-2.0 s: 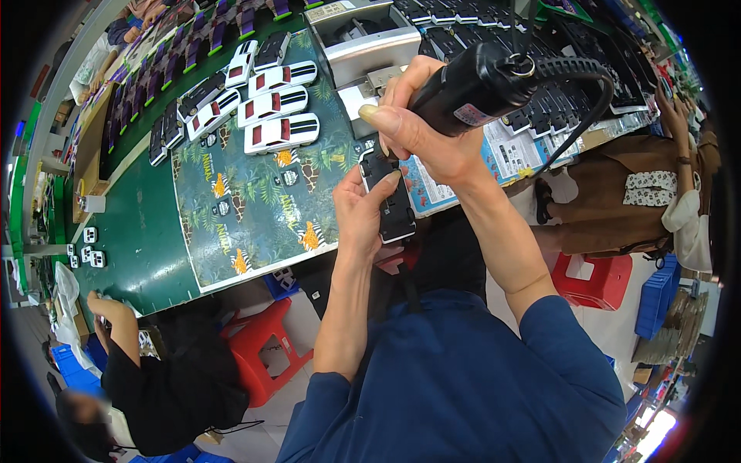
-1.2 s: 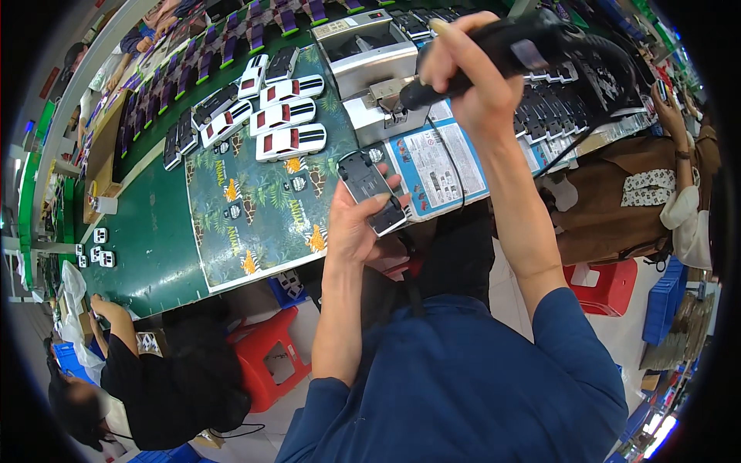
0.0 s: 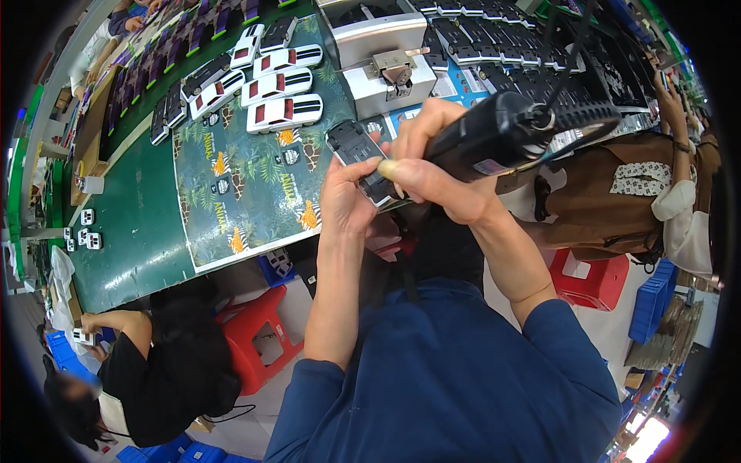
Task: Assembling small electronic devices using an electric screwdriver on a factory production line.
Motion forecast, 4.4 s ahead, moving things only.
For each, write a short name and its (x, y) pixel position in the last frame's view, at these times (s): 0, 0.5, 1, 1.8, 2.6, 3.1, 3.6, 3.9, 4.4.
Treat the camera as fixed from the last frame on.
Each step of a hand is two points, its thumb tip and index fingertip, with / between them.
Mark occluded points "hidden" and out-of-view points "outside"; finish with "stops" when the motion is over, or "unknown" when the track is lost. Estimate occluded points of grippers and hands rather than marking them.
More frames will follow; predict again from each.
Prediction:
black electric screwdriver: (480, 141) (485, 153) (494, 156) (506, 160) (607, 209) (574, 78) (431, 6) (493, 50) (460, 73)
white toy car with black underside: (362, 162) (362, 163) (306, 143) (102, 244) stops
white toy car with black underside: hidden hidden hidden hidden (474, 106) (373, 162) (371, 167) (377, 167) (381, 175)
left hand: (376, 162)/(365, 135) (370, 156)/(367, 137) (344, 150)/(322, 134) (275, 206)/(245, 181) (484, 116)/(456, 91) (372, 146)/(371, 139) (373, 146)/(372, 141) (383, 149)/(381, 142) (390, 155)/(383, 137)
right hand: (392, 168)/(420, 159) (388, 180)/(421, 168) (470, 164)/(471, 142) (492, 150)/(488, 138) (573, 226)/(575, 198) (537, 52)/(530, 42) (366, 9)/(384, 20) (424, 35)/(429, 43) (367, 81)/(391, 80)

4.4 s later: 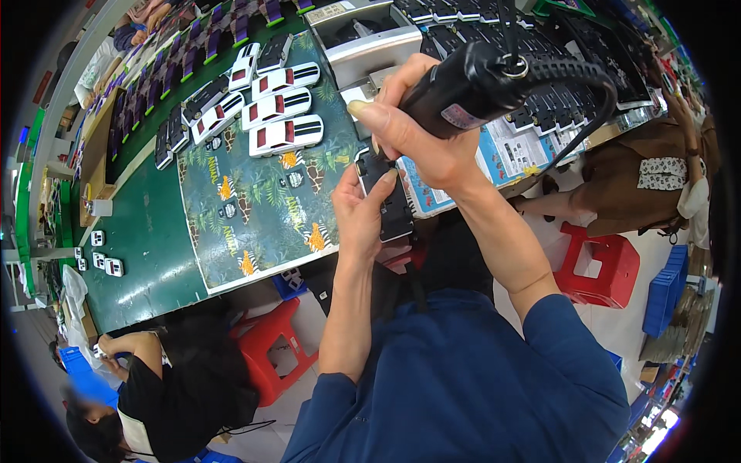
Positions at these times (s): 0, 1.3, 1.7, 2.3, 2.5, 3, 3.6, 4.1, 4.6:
black electric screwdriver: (457, 95) (466, 40) (475, 64) (476, 157) (467, 163) (471, 171) (498, 198) (488, 201) (612, 240)
white toy car with black underside: (384, 194) (366, 184) (359, 185) (354, 183) (351, 183) (354, 182) (251, 213) (123, 270) (123, 270)
left hand: (393, 175)/(385, 156) (373, 184)/(358, 151) (367, 184)/(349, 154) (365, 179)/(350, 151) (361, 174)/(352, 149) (360, 169)/(356, 150) (294, 230)/(261, 182) (250, 259)/(209, 229) (473, 130)/(451, 106)
right hand: (361, 110)/(386, 107) (392, 31)/(410, 40) (403, 65)/(417, 71) (393, 180)/(416, 173) (374, 203)/(406, 186) (378, 202)/(402, 189) (498, 205)/(493, 184) (486, 209)/(474, 171) (588, 275)/(592, 231)

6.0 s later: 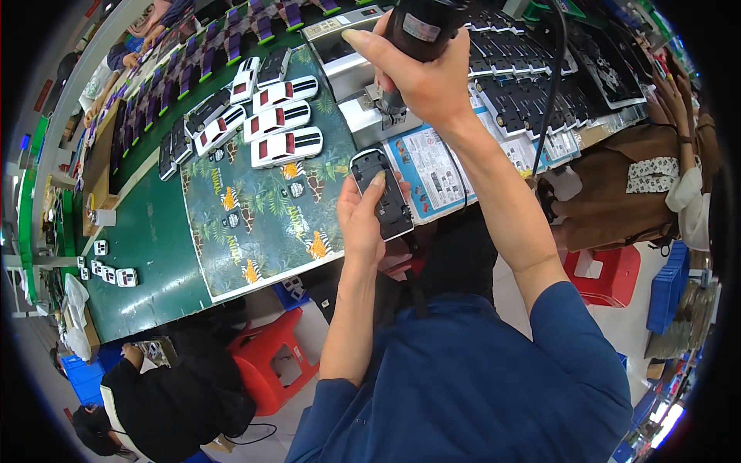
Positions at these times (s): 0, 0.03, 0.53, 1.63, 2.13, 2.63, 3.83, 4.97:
black electric screwdriver: (417, 32) (415, 30) (478, 87) (472, 115) (474, 47) (452, 74) (475, 181) (504, 191)
white toy car with black underside: (382, 194) (383, 194) (386, 199) (391, 204) (373, 195) (366, 193) (362, 194) (211, 227)
left hand: (383, 178)/(381, 169) (383, 178)/(381, 168) (389, 176)/(389, 169) (404, 188)/(394, 172) (382, 193)/(366, 164) (377, 194)/(358, 161) (372, 193)/(360, 168) (241, 246)/(210, 209)
right hand: (351, 44)/(369, 51) (348, 43)/(363, 48) (406, 85)/(412, 80) (381, 129)/(405, 131) (404, 32)/(423, 40) (392, 73)/(409, 90) (389, 217)/(417, 200) (508, 186)/(502, 173)

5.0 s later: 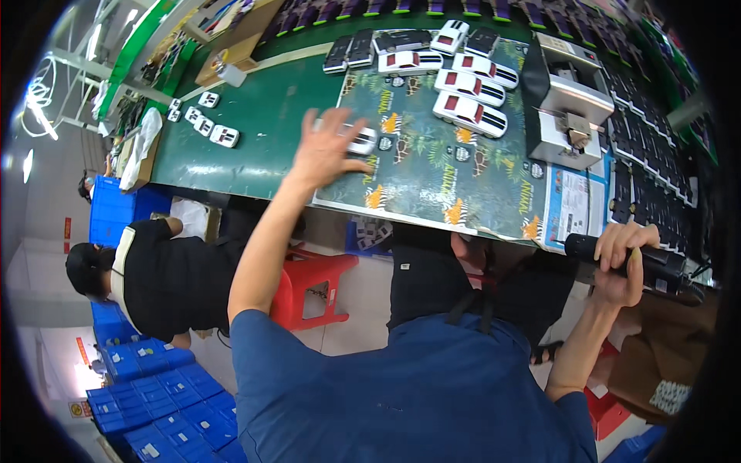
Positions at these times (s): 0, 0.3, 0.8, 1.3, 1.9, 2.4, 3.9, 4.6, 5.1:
black electric screwdriver: (628, 257) (617, 250) (662, 316) (673, 312) (645, 133) (651, 152) (633, 208) (666, 163) (626, 95)
white toy car with black underside: (350, 138) (222, 111) stops
white toy car with black underside: hidden hidden (620, 191) (613, 196) (519, 197) (527, 205) (525, 210) (512, 194) (511, 194)
left hand: (369, 171)/(361, 121) (388, 195)/(368, 150) (600, 208)/(595, 183) (619, 204)/(606, 179) (520, 179)/(523, 173) (535, 186)/(535, 180) (538, 191)/(539, 182) (518, 202)/(515, 160) (518, 200)/(512, 157)
right hand: (633, 254)/(633, 243) (621, 247)/(621, 236) (646, 316)/(655, 303) (666, 311)/(670, 295) (608, 99)/(617, 107) (617, 115)/(618, 122) (618, 190)/(623, 188) (634, 128)/(640, 132) (585, 85)/(593, 99)

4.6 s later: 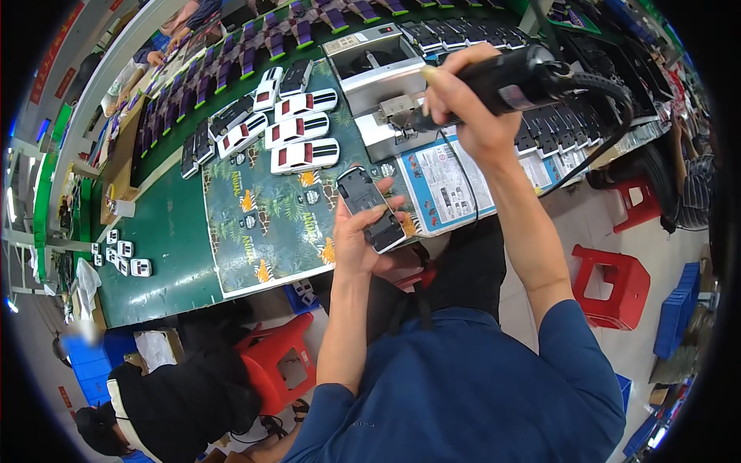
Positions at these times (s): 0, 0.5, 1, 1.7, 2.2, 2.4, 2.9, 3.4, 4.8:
black electric screwdriver: (492, 87) (410, 51) (507, 120) (452, 16) (499, 70) (478, 79) (411, 59) (482, 182) (528, 191)
white toy car with black underside: (370, 210) (369, 211) (368, 209) (369, 209) (371, 207) (371, 207) (369, 209) (368, 207) (307, 201)
left hand: (381, 212)/(363, 174) (380, 211)/(358, 173) (381, 206)/(359, 178) (381, 208)/(358, 176) (385, 206)/(359, 171) (385, 206)/(360, 172) (383, 207)/(360, 174) (382, 202)/(360, 173) (338, 216)/(314, 177)
right hand: (426, 82)/(441, 78) (354, 78)/(377, 83) (486, 92)/(474, 94) outside (484, 25)/(481, 34) (425, 63)/(430, 60) (355, 79)/(375, 80) (436, 186)/(440, 182) (536, 185)/(527, 170)

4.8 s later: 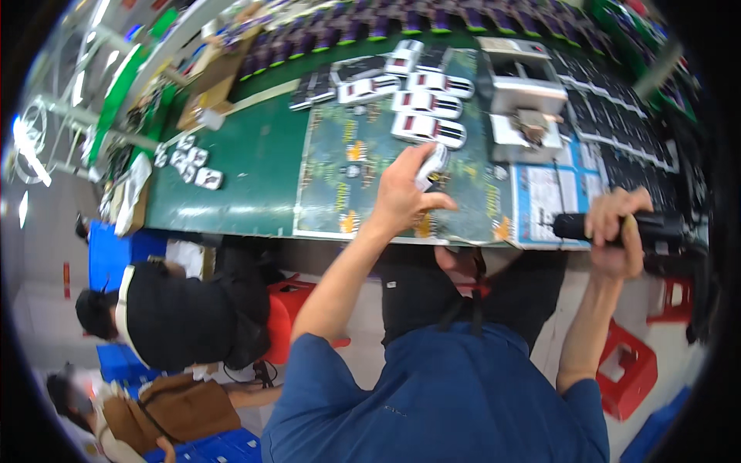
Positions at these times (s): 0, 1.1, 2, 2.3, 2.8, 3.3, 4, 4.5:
black electric screwdriver: (619, 228) (584, 208) (604, 226) (594, 218) (626, 242) (678, 287) (656, 165) (578, 89)
white toy car with black underside: (431, 167) (224, 179) (310, 184) (223, 161) stops
white toy car with black underside: hidden hidden hidden hidden hidden (598, 172) (481, 203) (482, 202)
left hand: (447, 193)/(434, 149) (247, 175)/(225, 167) (310, 215)/(292, 168) (271, 213)/(234, 190) (452, 212)/(452, 196) (604, 174)/(585, 149) (484, 185)/(484, 181) (486, 184)/(488, 180)
right hand: (627, 225)/(623, 210) (594, 189)/(589, 188) (615, 214)/(608, 208) (608, 207)/(602, 202) (625, 243)/(622, 231) (661, 289)/(668, 276) (637, 138)/(632, 132) (529, 73)/(540, 82)

